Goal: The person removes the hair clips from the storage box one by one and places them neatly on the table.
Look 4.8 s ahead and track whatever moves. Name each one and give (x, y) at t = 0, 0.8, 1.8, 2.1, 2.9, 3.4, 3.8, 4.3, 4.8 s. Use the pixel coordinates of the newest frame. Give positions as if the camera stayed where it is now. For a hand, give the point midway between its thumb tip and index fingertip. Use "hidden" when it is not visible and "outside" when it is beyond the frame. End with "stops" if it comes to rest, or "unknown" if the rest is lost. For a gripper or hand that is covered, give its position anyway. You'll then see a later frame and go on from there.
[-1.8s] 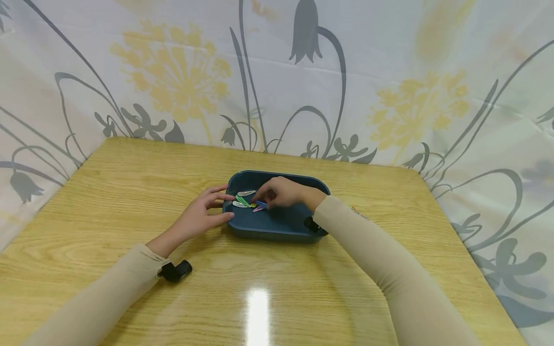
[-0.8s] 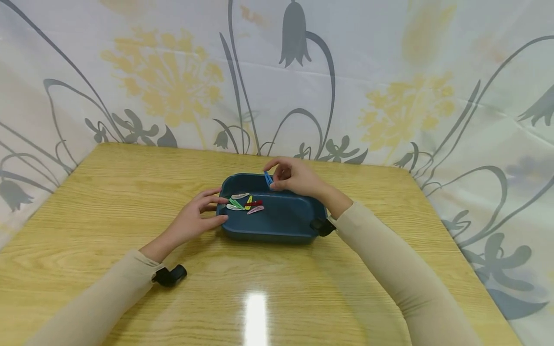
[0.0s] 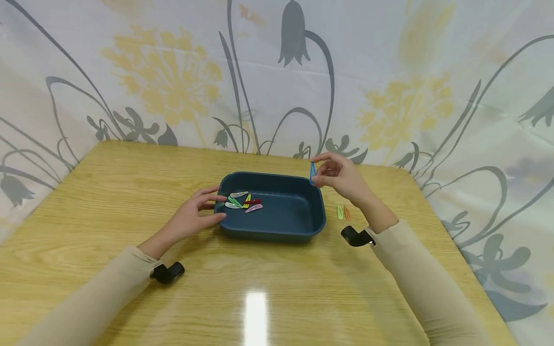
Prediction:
blue hair clip: (313, 172) (345, 192) (355, 208) stops
right hand: (313, 170) (347, 188) (359, 204) (360, 206) (357, 209) (356, 208) (364, 195) (358, 179) (338, 171)

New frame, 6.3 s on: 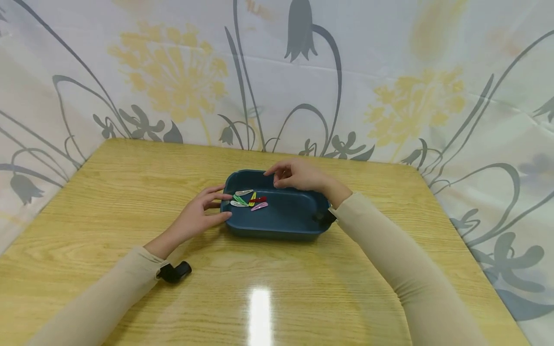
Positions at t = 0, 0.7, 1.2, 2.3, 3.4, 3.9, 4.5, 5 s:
pink hair clip: (259, 206) (259, 206) (258, 208) (262, 200) (284, 162) (303, 158) (323, 164) (345, 173)
right hand: (272, 180) (265, 198) (262, 205) (264, 199) (284, 161) (303, 158) (324, 163) (344, 172)

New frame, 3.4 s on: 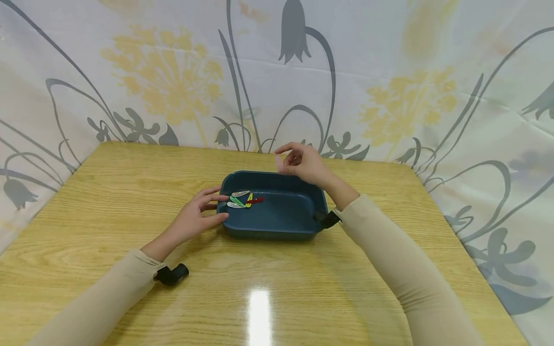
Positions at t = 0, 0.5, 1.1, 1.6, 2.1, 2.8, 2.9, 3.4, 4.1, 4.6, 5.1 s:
pink hair clip: (280, 162) (298, 158) (319, 165) (340, 173) (353, 187) (364, 204) (365, 206) (365, 210) stops
right hand: (280, 162) (299, 158) (319, 163) (339, 172) (354, 186) (366, 201) (367, 202) (367, 206) (364, 208) (364, 208) (370, 199)

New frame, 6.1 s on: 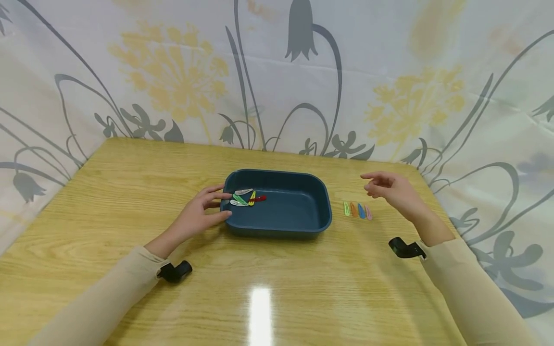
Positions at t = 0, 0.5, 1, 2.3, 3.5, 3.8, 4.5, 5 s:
red hair clip: (260, 199) (260, 199) (260, 199) (260, 199) (260, 199) (258, 198) (260, 192) (272, 167)
right hand: (363, 181) (347, 175) (329, 170) (276, 175) (261, 196) (260, 199) (262, 190) (272, 167)

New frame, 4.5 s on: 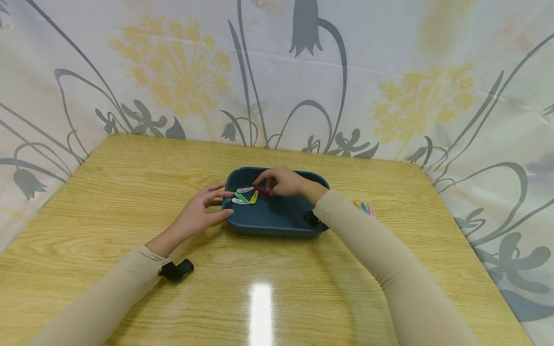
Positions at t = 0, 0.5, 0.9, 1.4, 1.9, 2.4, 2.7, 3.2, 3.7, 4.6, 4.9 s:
red hair clip: (262, 190) (275, 166) (291, 157) (320, 159) (342, 167) (357, 179) (365, 183) (374, 192) (383, 202) (382, 212) (381, 212)
right hand: (265, 188) (275, 165) (291, 156) (319, 158) (341, 164) (356, 174) (364, 180) (374, 189) (384, 200) (382, 208) (382, 209)

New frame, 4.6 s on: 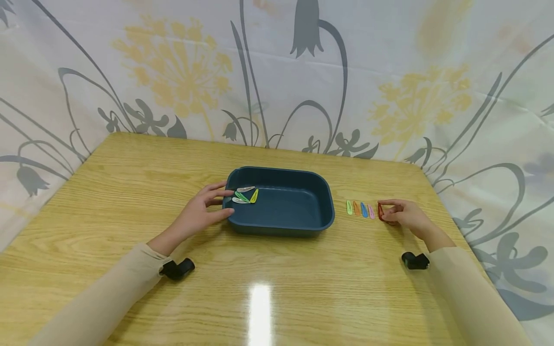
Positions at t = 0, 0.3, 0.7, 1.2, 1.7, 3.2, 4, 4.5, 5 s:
right hand: (381, 208) (381, 209) (381, 210) (380, 210) (383, 205) (360, 167) (325, 157) (294, 162) (267, 182)

